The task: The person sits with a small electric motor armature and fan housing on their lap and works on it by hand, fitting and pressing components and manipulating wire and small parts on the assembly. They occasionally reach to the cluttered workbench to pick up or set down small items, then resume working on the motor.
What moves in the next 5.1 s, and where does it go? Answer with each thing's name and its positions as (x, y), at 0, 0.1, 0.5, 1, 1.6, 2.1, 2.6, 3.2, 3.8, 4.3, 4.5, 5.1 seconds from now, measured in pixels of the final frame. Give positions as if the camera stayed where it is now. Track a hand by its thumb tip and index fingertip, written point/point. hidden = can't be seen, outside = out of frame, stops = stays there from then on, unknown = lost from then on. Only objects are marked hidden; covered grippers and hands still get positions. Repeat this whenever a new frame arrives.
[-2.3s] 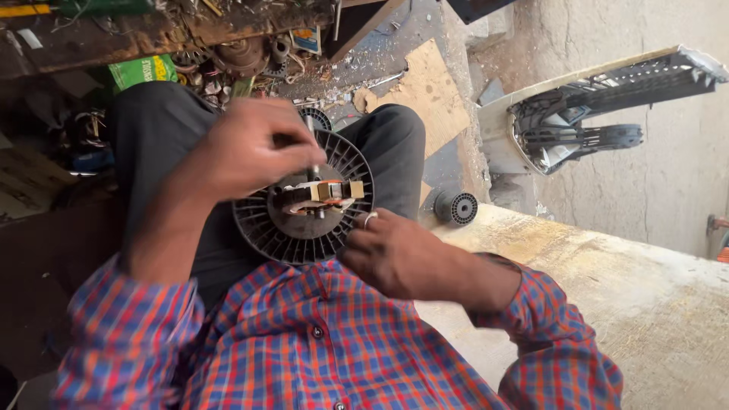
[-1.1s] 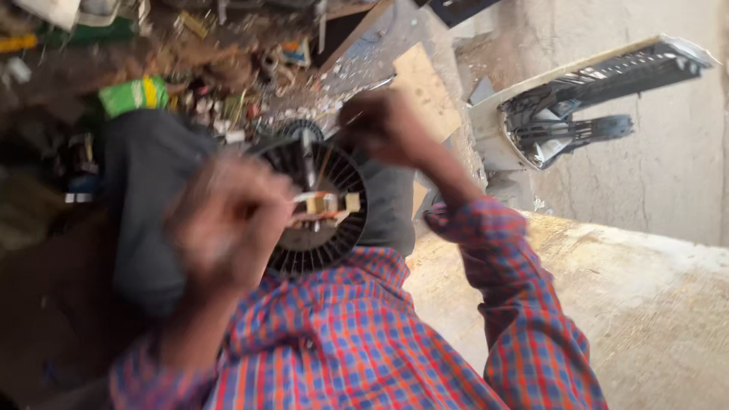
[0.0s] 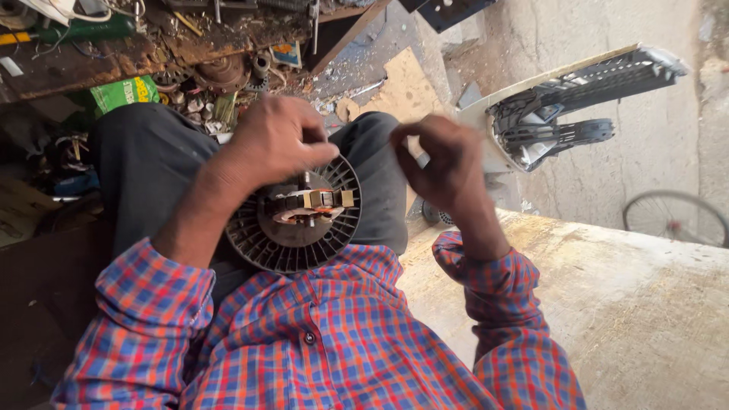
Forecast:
motor armature with round black ribbed housing: (296, 208) (296, 208) (296, 208) (296, 208) (296, 208) (296, 208) (296, 208) (321, 213) (339, 226) (322, 220) stops
thin copper wire: (370, 165) (347, 194) (320, 236) (323, 173) (332, 225) (342, 159) hidden hidden hidden (341, 211) stops
left hand: (329, 152)/(315, 144) (324, 167)/(317, 158) (313, 154)/(309, 150) (305, 218)/(298, 211) (325, 176)/(321, 165) (338, 161)/(323, 151) (313, 252)/(316, 239) (319, 206)/(326, 177) (319, 206)/(323, 174) (333, 176)/(325, 163) (355, 218)/(356, 210) (348, 178)/(341, 164)
right hand: (390, 151)/(390, 143) (372, 199)/(370, 188) (328, 285)/(315, 272) (325, 145)/(324, 142) (356, 279)/(349, 272) (362, 134)/(368, 130) (335, 223)/(330, 219) (298, 163)/(301, 155) (297, 168)/(296, 151) (365, 247)/(361, 240) (364, 279)/(355, 271) (364, 242)/(359, 234)

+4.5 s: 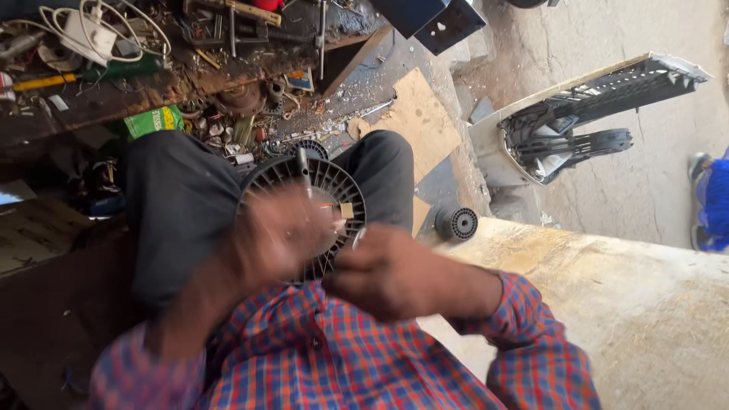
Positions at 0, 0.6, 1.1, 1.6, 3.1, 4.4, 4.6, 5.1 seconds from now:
thin copper wire: (333, 222) (333, 222) (325, 201) (334, 192) (377, 214) (339, 199) stops
left hand: (335, 226)/(336, 218) (335, 190)/(329, 176) (310, 244)/(301, 236) (304, 220)/(287, 226) (337, 165)/(323, 172) (338, 171)/(328, 168) (333, 173)/(323, 172) (327, 172)/(318, 169)
right hand: (350, 288)/(341, 279) (355, 252)/(350, 245) (335, 186)/(332, 178) (354, 160)/(358, 153) (396, 203)/(396, 201) (368, 211)/(344, 195) (353, 212)/(340, 205) (340, 197)/(334, 189)

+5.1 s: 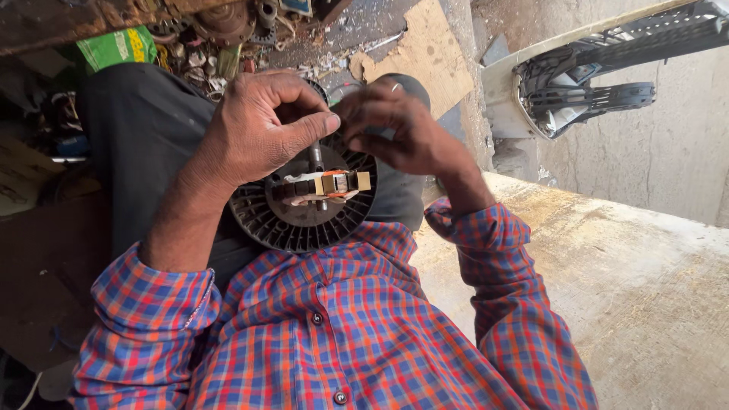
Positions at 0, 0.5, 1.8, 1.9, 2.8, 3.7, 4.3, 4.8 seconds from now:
thin copper wire: (339, 150) (358, 130) (346, 236) (337, 199) (345, 143) (365, 156) (357, 212) (350, 154)
left hand: (333, 121)/(322, 117) (340, 133)/(330, 128) (363, 198)/(356, 188) (351, 231)/(347, 223) (326, 182)/(314, 178) (366, 230)/(363, 222) (342, 149)/(349, 137) (328, 206)/(327, 198)
right hand: (346, 151)/(340, 141) (372, 118)/(371, 112) (367, 297)/(338, 270) (353, 201)/(372, 185) (366, 113)/(365, 102) (392, 151)/(396, 144) (370, 265)/(359, 250) (346, 132)/(343, 124)

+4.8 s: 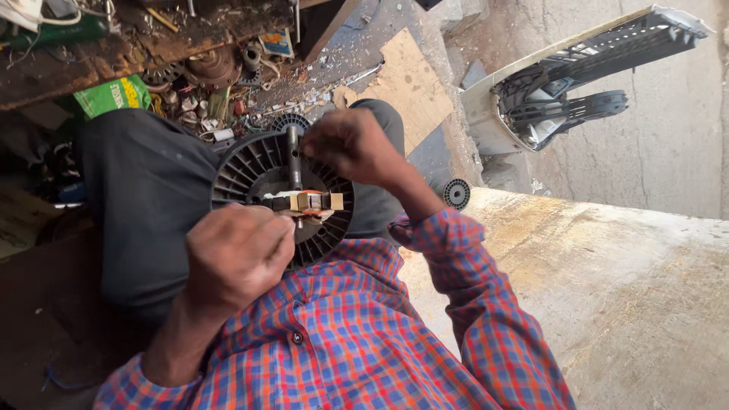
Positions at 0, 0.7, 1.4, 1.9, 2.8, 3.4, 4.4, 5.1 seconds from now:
thin copper wire: (305, 174) (298, 159) (306, 224) (305, 150) hidden hidden hidden hidden
left hand: (288, 221)/(285, 214) (291, 211)/(271, 165) (296, 142)/(291, 133) (264, 212)/(251, 210) (200, 142)/(109, 69) (195, 142)/(183, 131) (210, 96)/(197, 111) (205, 88)/(181, 102)
right hand: (303, 156)/(299, 149) (298, 132)/(300, 127) (336, 263)/(326, 256) (315, 124)/(313, 120) (337, 146)/(366, 90) (335, 124)/(339, 123) (304, 134)/(298, 119) (348, 153)/(359, 119)

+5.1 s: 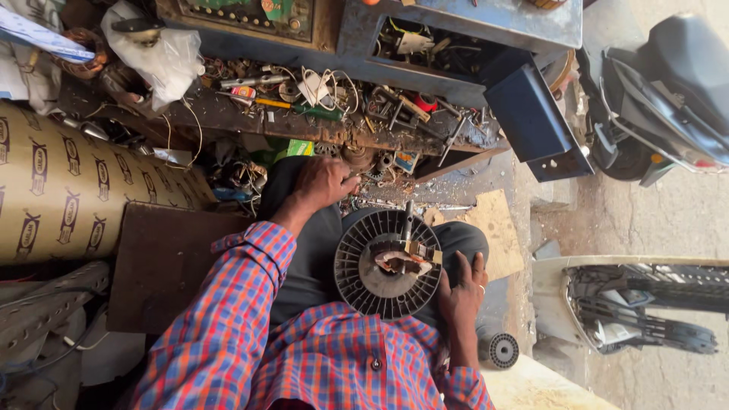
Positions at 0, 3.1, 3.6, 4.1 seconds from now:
silver cylindrical metal tool: (255, 81) hidden hidden (232, 53)
right hand: (439, 261)/(458, 239) (429, 249)/(452, 217) (428, 253)/(453, 221) (430, 253)/(454, 224)

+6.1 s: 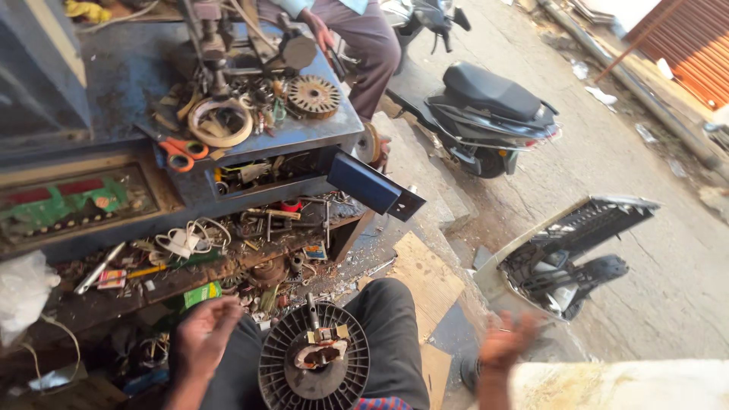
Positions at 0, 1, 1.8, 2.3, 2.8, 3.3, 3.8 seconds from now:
thin copper wire: hidden hidden hidden hidden hidden (329, 322) (341, 351)
left hand: (242, 300)/(244, 284) (271, 335)/(257, 301) (290, 318)/(258, 261) (277, 313)/(245, 263) (322, 346)/(322, 332) (325, 318)/(320, 313) (333, 350)/(338, 337)
right hand: (529, 315)/(530, 301) (360, 360)/(386, 310) (358, 354)/(378, 305) (367, 349)/(389, 301) (353, 308)/(334, 303) (339, 309)/(337, 305) (358, 387)/(348, 373)

